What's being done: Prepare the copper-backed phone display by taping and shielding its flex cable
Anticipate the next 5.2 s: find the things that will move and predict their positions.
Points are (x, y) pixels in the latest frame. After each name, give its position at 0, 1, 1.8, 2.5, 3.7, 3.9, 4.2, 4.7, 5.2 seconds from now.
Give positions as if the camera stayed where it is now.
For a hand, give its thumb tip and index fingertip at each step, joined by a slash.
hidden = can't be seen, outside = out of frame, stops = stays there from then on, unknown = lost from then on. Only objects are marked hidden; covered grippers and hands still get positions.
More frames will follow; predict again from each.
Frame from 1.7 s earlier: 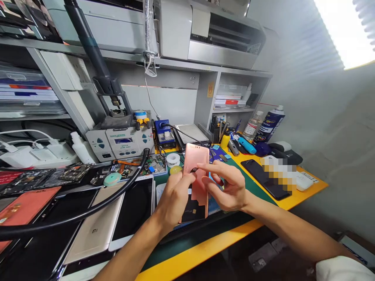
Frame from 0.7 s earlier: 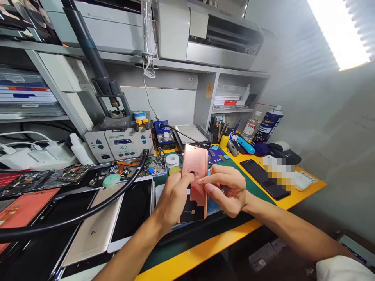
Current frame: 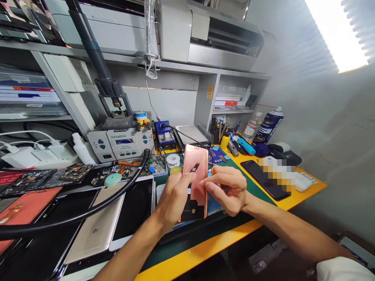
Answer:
left hand: (194, 172)/(194, 187) (199, 168)/(202, 184) (198, 174)/(196, 189) (197, 177)/(193, 189) (196, 170)/(193, 188) (197, 171)/(195, 189) (196, 170)/(194, 188) (195, 169)/(193, 188) (192, 168)/(194, 184)
right hand: (208, 185)/(201, 187) (208, 177)/(199, 170) (207, 174)/(198, 162) (216, 176)/(202, 165) (216, 184)/(205, 188) (217, 178)/(203, 170) (215, 182)/(205, 186) (212, 176)/(198, 165) (200, 173)/(194, 154)

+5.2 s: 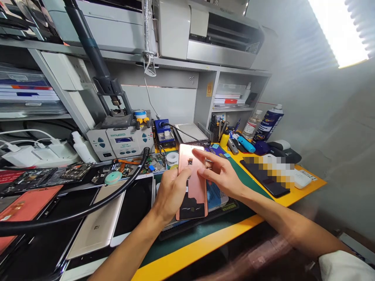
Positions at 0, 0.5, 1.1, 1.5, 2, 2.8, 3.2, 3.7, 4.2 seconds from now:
right hand: (200, 170)/(193, 152) (197, 174)/(190, 171) (197, 173)/(190, 163) (197, 174)/(190, 170) (198, 173)/(192, 167) (199, 174)/(195, 174) (200, 174)/(193, 170) (199, 174)/(191, 165) (199, 174)/(196, 176)

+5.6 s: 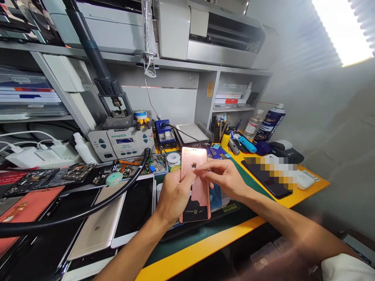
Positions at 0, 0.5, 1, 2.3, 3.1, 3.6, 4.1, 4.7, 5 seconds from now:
left hand: (197, 169)/(204, 179) (202, 172)/(207, 179) (198, 168)/(206, 178) (193, 167)/(188, 186) (194, 167)/(193, 186) (193, 167)/(189, 186) (195, 168)/(195, 186) (194, 167)/(192, 186) (194, 167)/(191, 186)
right hand: (201, 175)/(196, 173) (202, 172)/(198, 149) (202, 173)/(198, 155) (202, 176)/(192, 167) (201, 176)/(193, 168) (203, 177)/(197, 180) (201, 175)/(193, 161) (202, 176)/(193, 164) (204, 177)/(199, 181)

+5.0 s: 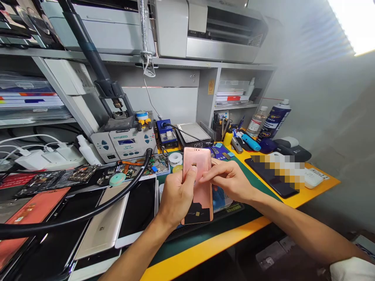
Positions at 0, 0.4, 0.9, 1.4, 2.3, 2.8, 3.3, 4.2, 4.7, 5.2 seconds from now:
copper-backed phone display with flex cable: (197, 183) (198, 182) (199, 181) (201, 181) (202, 182) (203, 182) (203, 184) (204, 185) stops
left hand: (196, 168)/(193, 187) (200, 170)/(195, 188) (205, 176)/(201, 186) (206, 178)/(203, 186) (204, 180)/(202, 189) (206, 179)/(207, 184) (207, 179)/(207, 185) (207, 173)/(207, 186) (206, 171)/(202, 188) (207, 172)/(200, 191)
right hand: (206, 177)/(200, 181) (205, 174)/(198, 154) (204, 173)/(198, 161) (202, 172)/(197, 170) (205, 169)/(207, 175) (208, 162)/(204, 172) (207, 167)/(206, 171) (207, 166)/(207, 172) (207, 167)/(206, 171) (211, 171)/(206, 166)

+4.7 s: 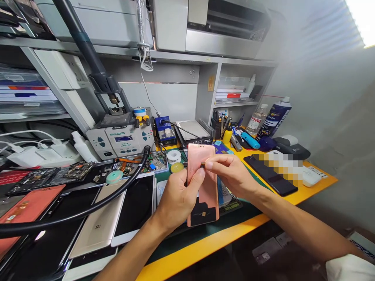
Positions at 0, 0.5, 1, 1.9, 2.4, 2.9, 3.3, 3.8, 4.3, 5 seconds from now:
copper-backed phone display with flex cable: (202, 183) (204, 183) (192, 172) (253, 103) (259, 72) (258, 86) (259, 91) (258, 93) (255, 74) (247, 46)
left hand: (204, 169)/(200, 186) (205, 170)/(198, 189) (195, 158)/(193, 174) (251, 58)/(244, 73) (261, 13)/(245, 28) (261, 29)/(231, 44) (256, 36)/(229, 48) (254, 39)/(230, 52) (240, 53)/(238, 48) (231, 57)/(254, 50)
right hand: (206, 165)/(204, 169) (209, 169)/(205, 164) (203, 170)/(207, 183) (265, 88)/(277, 121) outside (263, 18)/(256, 42) (263, 30)/(260, 45) (262, 29)/(261, 48) (257, 37)/(256, 40) (260, 31)/(249, 46)

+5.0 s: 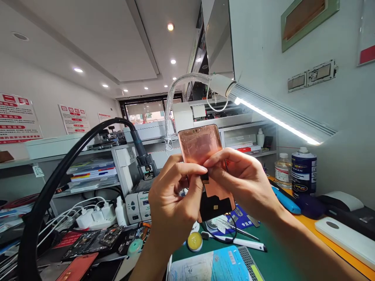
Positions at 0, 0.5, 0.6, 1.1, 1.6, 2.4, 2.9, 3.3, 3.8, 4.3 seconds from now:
copper-backed phone display with flex cable: (206, 172) (208, 184) (209, 187) (215, 196) (216, 197) (214, 196) (204, 178) (196, 165) (196, 167) (198, 168)
left hand: (201, 174)/(209, 175) (201, 166)/(199, 165) (202, 165)/(198, 165) (206, 167)/(202, 173) (203, 168)/(201, 171) (208, 175)/(203, 171) (204, 177)/(201, 171) (193, 172)/(200, 170) (196, 172)/(202, 167) (197, 167)/(202, 168)
right hand: (208, 168)/(208, 170) (206, 167)/(202, 164) (204, 169)/(201, 165) (201, 175)/(207, 171) (202, 174)/(207, 169) (202, 173)/(206, 168) (202, 169)/(197, 163) (201, 175)/(197, 169) (199, 187)/(196, 168) (203, 182)/(196, 165)

